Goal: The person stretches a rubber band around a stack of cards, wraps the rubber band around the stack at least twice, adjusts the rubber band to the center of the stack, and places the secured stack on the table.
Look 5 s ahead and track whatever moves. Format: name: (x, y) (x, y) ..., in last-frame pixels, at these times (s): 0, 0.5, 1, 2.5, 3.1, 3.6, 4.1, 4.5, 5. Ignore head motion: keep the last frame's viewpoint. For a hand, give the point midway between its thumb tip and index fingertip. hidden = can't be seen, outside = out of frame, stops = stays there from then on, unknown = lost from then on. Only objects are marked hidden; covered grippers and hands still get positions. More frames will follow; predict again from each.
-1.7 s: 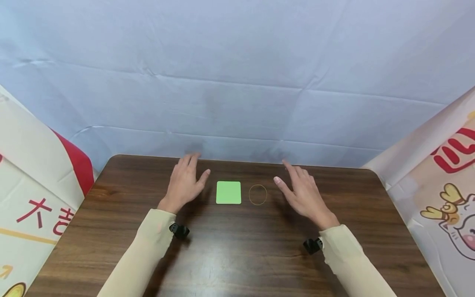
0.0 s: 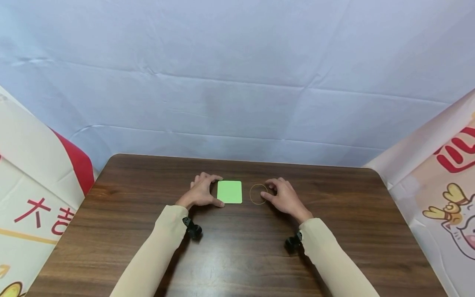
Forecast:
stack of green cards: (229, 192) (229, 192) (230, 191) (231, 186) (231, 188) (231, 188) (230, 185) (229, 182) (229, 181)
tan rubber band: (258, 194) (259, 194) (259, 194) (259, 197) (259, 198) (260, 198) (267, 189) (271, 183) (276, 180)
left hand: (229, 191) (230, 191) (230, 192) (230, 183) (230, 186) (231, 188) (229, 186) (228, 183) (228, 181)
right hand: (269, 188) (268, 188) (269, 187) (268, 193) (267, 198) (266, 196) (273, 186) (281, 178) (284, 176)

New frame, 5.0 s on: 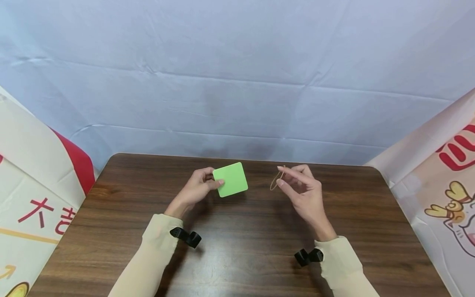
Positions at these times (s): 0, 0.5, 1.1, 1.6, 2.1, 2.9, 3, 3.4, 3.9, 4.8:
stack of green cards: (230, 180) (230, 178) (232, 175) (235, 176) (241, 182) (246, 191) (246, 192) (244, 187) (239, 177) (226, 166)
tan rubber band: (277, 179) (280, 179) (269, 184) (262, 187) (260, 188) (256, 192) (256, 192) (254, 193) (249, 190) (244, 184)
left hand: (229, 180) (229, 179) (230, 175) (233, 176) (238, 180) (244, 187) (244, 189) (242, 185) (236, 176) (226, 168)
right hand: (285, 175) (283, 176) (270, 182) (263, 186) (260, 188) (257, 191) (256, 192) (255, 195) (253, 206) (250, 210)

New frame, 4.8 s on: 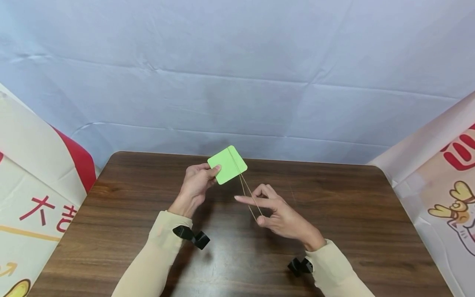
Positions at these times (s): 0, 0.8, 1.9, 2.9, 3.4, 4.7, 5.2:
stack of green cards: (227, 165) (222, 159) (224, 158) (239, 191) (242, 199) (246, 189) (245, 189)
tan rubber band: (245, 183) (240, 177) (242, 169) (258, 200) (260, 202) (259, 190) (258, 191)
left hand: (227, 167) (221, 161) (222, 158) (237, 189) (241, 196) (244, 188) (244, 186)
right hand: (251, 210) (253, 187) (263, 180) (262, 205) (259, 200) (259, 193) (263, 186)

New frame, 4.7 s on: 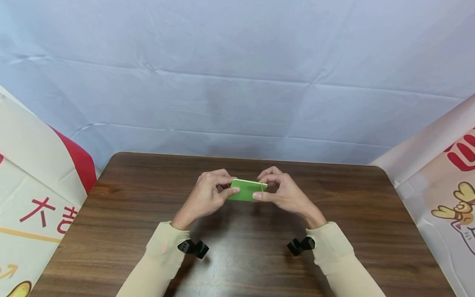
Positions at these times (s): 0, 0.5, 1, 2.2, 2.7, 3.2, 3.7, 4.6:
left hand: (245, 189) (245, 188) (240, 186) (241, 181) (241, 191) (245, 192) stops
right hand: (260, 194) (264, 187) (264, 185) (257, 190) stops

